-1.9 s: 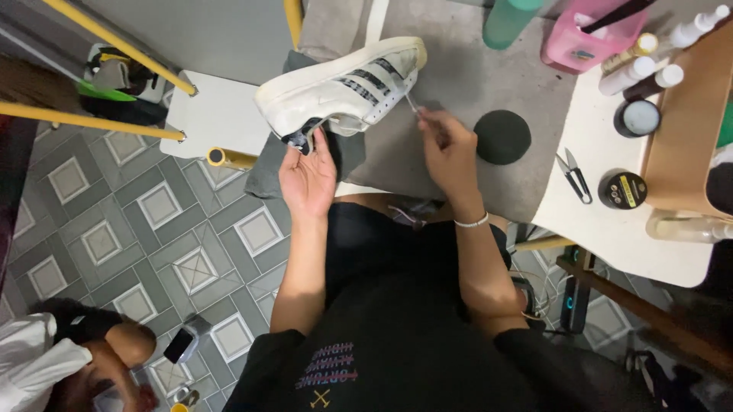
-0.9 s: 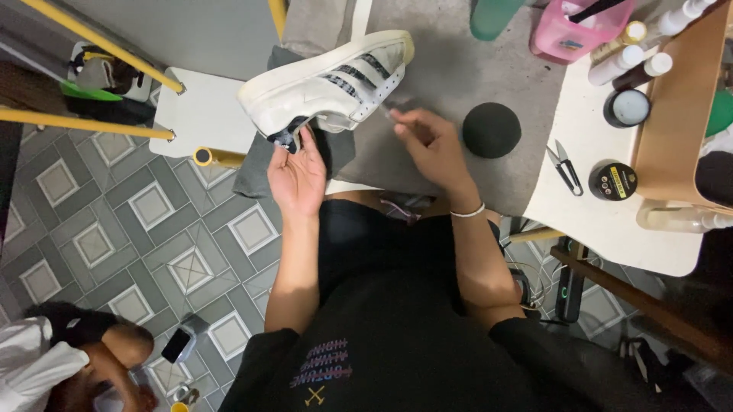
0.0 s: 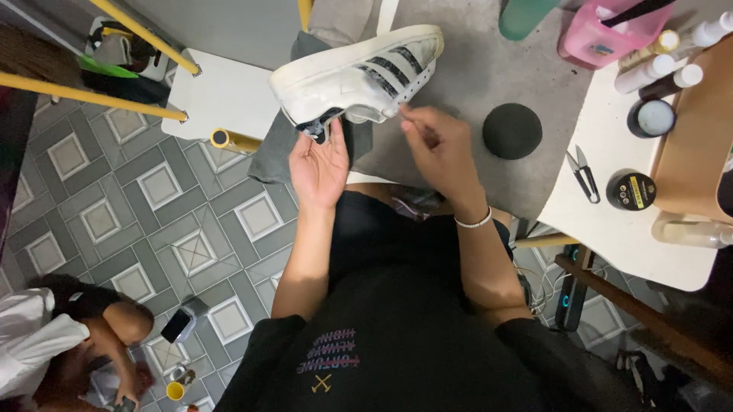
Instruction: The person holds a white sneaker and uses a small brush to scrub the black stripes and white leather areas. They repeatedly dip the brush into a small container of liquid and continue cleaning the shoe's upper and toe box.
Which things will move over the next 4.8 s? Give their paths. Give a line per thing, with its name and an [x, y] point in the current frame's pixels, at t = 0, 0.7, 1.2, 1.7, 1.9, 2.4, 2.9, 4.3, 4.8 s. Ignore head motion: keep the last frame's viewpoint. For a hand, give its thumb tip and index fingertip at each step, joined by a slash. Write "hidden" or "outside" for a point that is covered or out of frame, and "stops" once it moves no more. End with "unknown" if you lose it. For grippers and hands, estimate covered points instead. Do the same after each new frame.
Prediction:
small cleaning brush: [401, 108] [400, 105] [412, 101] [425, 80] [412, 91] [425, 96] [421, 99] [442, 97] [438, 87]
right hand: [399, 128]/[397, 120] [409, 110]/[407, 104] [422, 98]/[419, 97] [434, 89]/[425, 78] [423, 98]/[421, 93] [425, 97]/[439, 67] [425, 98]/[436, 75] [441, 111]/[441, 102] [437, 96]/[435, 88]

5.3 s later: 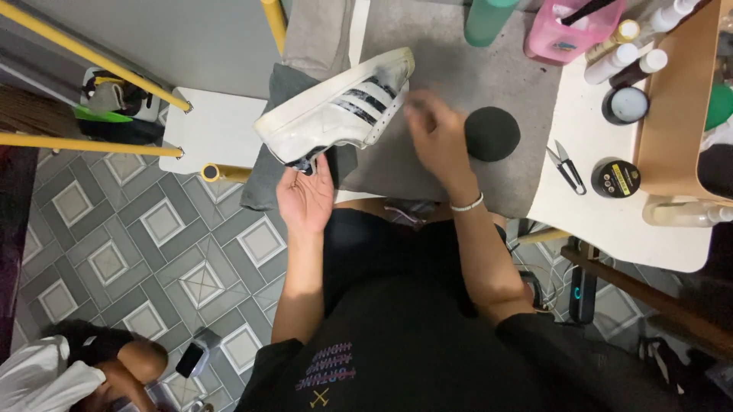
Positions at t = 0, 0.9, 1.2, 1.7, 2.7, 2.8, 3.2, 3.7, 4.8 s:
white sneaker with black stripes: [336, 108] [336, 109] [336, 107] [336, 106] [329, 101] [324, 99] [322, 97] [329, 101] [329, 101]
small cleaning brush: [408, 101] [417, 86] [413, 85] [415, 81] [414, 95] [408, 95] [404, 103] stops
left hand: [291, 160]/[296, 146] [294, 161]/[297, 147] [292, 159]/[297, 145] [291, 157]/[297, 143] [286, 152]/[289, 137] [281, 148]/[286, 136] [264, 149]/[288, 136] [406, 133]/[370, 100] [378, 100]/[351, 94]
right hand: [408, 109]/[404, 101] [417, 98]/[417, 94] [410, 96]/[409, 94] [416, 94]/[414, 92] [419, 102]/[417, 101] [410, 104]/[410, 104] stops

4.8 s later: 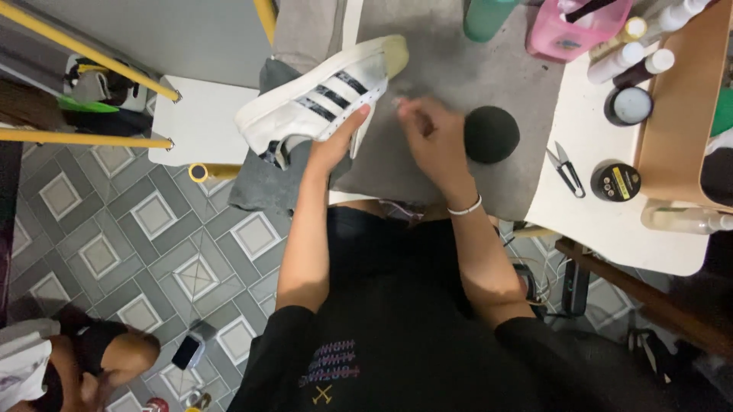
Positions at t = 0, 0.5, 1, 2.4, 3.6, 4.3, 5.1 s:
small cleaning brush: [400, 103] [401, 102] [401, 100] [406, 94] [395, 103] [377, 117] [377, 117]
left hand: [373, 99]/[345, 90] [369, 104]/[346, 93] [372, 103]/[348, 93] [376, 96]/[350, 93] [372, 103]/[350, 101] [364, 108]/[357, 81] [364, 101]/[349, 82]
right hand: [401, 103]/[403, 113] [397, 109]/[402, 118] [411, 104]/[415, 109] [407, 102]/[407, 107] [393, 116]/[389, 128] [374, 125]/[375, 121] [390, 123]/[384, 117]

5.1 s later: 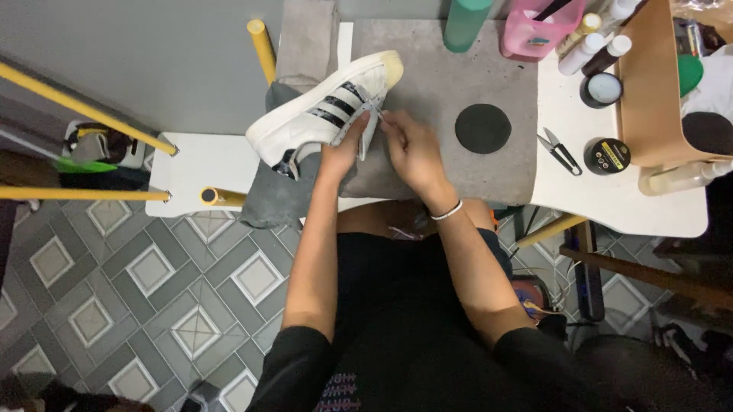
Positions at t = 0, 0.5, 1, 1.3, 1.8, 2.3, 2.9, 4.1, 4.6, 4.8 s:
small cleaning brush: [380, 114] [392, 105] [395, 100] [390, 107] [404, 103] [394, 93] [388, 110] [383, 126] stops
left hand: [368, 101]/[349, 90] [367, 105]/[349, 92] [367, 107]/[349, 93] [366, 104]/[347, 94] [368, 102]/[346, 94] [368, 101]/[348, 88] [373, 97]/[350, 95] [382, 112]/[374, 112] [381, 113]/[373, 129] [383, 110]/[375, 118]
right hand: [393, 118]/[386, 115] [401, 111]/[396, 109] [399, 114]/[395, 111] [401, 116]/[397, 115] [409, 111]/[407, 110] [405, 97]/[398, 97] [398, 111]/[394, 111] [385, 130]/[381, 127] [383, 143]/[379, 142] [386, 138]/[381, 137]

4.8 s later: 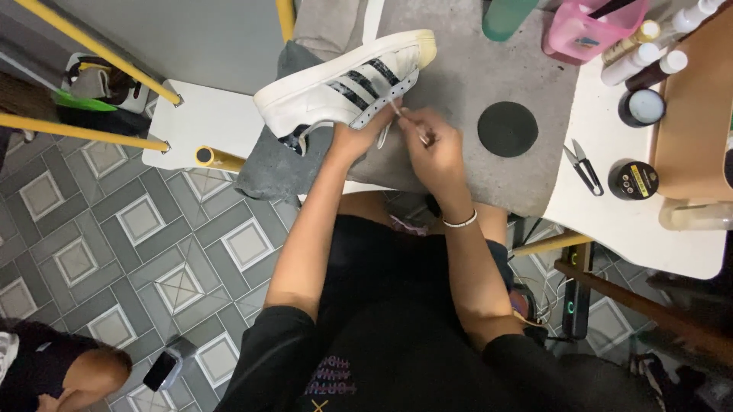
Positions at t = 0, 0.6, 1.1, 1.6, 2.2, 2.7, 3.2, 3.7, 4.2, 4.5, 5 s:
small cleaning brush: [399, 112] [398, 118] [394, 120] [401, 117] [415, 103] [402, 114] [401, 112] [395, 112] [386, 116] [386, 116] [384, 109]
left hand: [406, 95]/[396, 102] [404, 93]/[393, 95] [397, 91]/[388, 90] [397, 91]/[392, 92] [395, 95]/[384, 76] [394, 92]/[382, 73] [395, 90]/[381, 73] [394, 91]/[380, 74] [387, 94]/[384, 80] [400, 95]/[387, 87] [384, 91]/[372, 88]
right hand: [405, 126]/[399, 124] [404, 131]/[401, 132] [399, 131]/[400, 130] [413, 125]/[408, 124] [420, 118]/[414, 115] [419, 122]/[412, 120] [411, 121]/[407, 121] [403, 125]/[393, 122] [390, 125]/[383, 123] [391, 118]/[385, 116] [389, 113]/[385, 111]

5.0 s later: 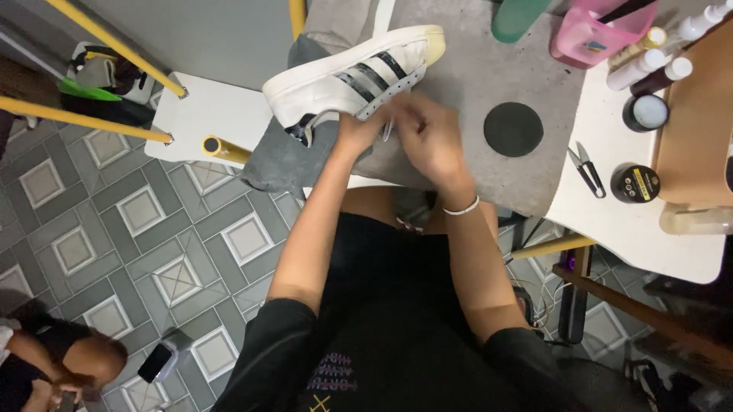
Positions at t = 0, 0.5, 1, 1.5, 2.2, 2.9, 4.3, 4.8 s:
small cleaning brush: [393, 103] [401, 101] [408, 106] [418, 101] [419, 101] [416, 97] [629, 7] [596, 28]
left hand: [393, 87]/[380, 84] [412, 76]/[388, 80] [389, 70]/[380, 71] [408, 68]/[376, 70] [406, 67]/[375, 73] [404, 86]/[383, 64] [402, 92]/[381, 58] [397, 78]/[388, 68]
right hand: [398, 107]/[394, 106] [398, 113]/[397, 109] [415, 115]/[412, 114] [422, 112]/[415, 110] [421, 105]/[416, 104] [423, 103]/[419, 99] [638, 8]/[636, 23] [593, 48]/[582, 57]

